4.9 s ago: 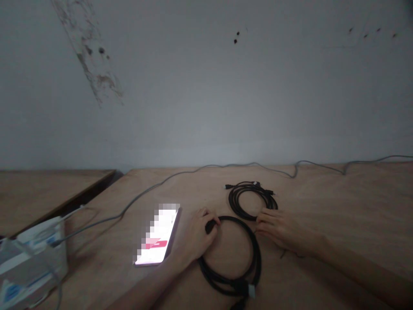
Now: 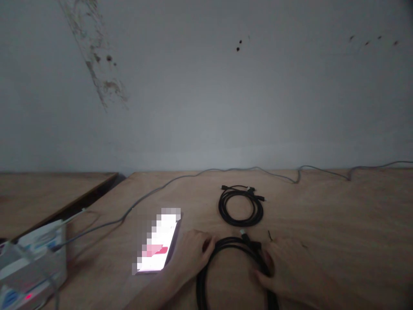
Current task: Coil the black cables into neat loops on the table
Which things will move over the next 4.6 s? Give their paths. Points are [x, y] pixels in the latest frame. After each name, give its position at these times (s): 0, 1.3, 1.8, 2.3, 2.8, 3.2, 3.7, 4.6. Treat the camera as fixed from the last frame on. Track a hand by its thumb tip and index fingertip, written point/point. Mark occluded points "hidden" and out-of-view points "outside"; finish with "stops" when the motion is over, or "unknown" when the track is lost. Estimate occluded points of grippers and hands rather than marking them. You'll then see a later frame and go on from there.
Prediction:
large black coiled cable: [237, 279] [249, 271] [244, 219] [242, 213] [240, 206] [241, 207] [238, 240] [239, 264]
left hand: [215, 237]/[210, 252] [205, 225]/[204, 241] [211, 230]/[209, 238] [214, 233]/[210, 240] [211, 239]/[209, 238] [210, 239]/[209, 238] [207, 225]/[210, 235] [216, 235]/[207, 241]

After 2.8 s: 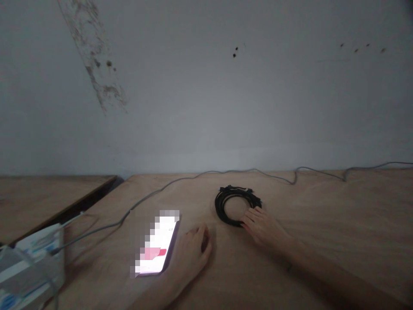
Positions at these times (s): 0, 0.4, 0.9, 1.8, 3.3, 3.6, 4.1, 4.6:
large black coiled cable: [237, 208] [238, 209] [236, 240] [237, 265] [238, 285] stops
left hand: [209, 240]/[208, 240] [208, 240]/[207, 240] [206, 227]/[208, 236] [214, 237]/[205, 242] [221, 248]/[227, 239] stops
right hand: [244, 224]/[240, 223] [247, 226]/[242, 225] [260, 263]/[254, 259] [259, 248]/[255, 244] [268, 232]/[275, 238] [274, 233]/[275, 237] [272, 223]/[273, 229] [275, 212]/[277, 219]

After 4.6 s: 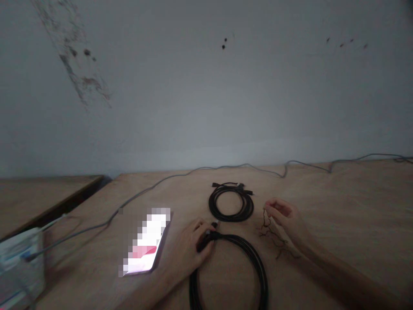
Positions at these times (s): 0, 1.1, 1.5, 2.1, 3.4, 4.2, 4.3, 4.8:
large black coiled cable: [228, 278] [229, 278] [228, 278] [229, 278] [228, 278] [225, 268] stops
thin black twist tie: [265, 215] hidden hidden [276, 222] [266, 221] [264, 221] stops
left hand: [211, 243]/[217, 234] [212, 242]/[218, 234] [211, 242]/[217, 234] [211, 242]/[217, 234] [209, 244]/[212, 236] [205, 236]/[209, 232] stops

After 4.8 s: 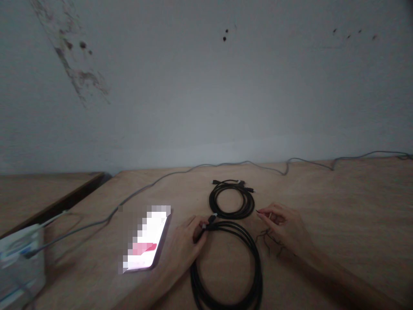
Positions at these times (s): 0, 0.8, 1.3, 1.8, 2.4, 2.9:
thin black twist tie: [263, 218] [240, 242] [242, 245] [242, 248] [243, 252] [241, 253]
right hand: [261, 212]/[257, 216] [251, 226]/[248, 228] [253, 227]/[248, 229] [252, 238]/[242, 233] [247, 259]/[237, 244] [248, 251]/[241, 256]

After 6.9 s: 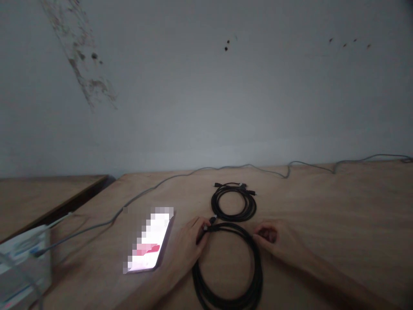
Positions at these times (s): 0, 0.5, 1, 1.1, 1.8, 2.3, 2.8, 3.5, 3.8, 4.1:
left hand: [207, 233]/[212, 230] [207, 233]/[212, 230] [207, 233]/[212, 229] [207, 233]/[212, 228] [208, 237]/[209, 232] [218, 230]/[210, 227] stops
right hand: [253, 233]/[254, 239] [255, 237]/[251, 240] [260, 239]/[249, 236] [259, 238]/[249, 234] [256, 234]/[247, 231] [251, 217]/[262, 233] [250, 226]/[248, 232] [258, 230]/[252, 236] [253, 230]/[252, 237] [251, 226]/[253, 231]

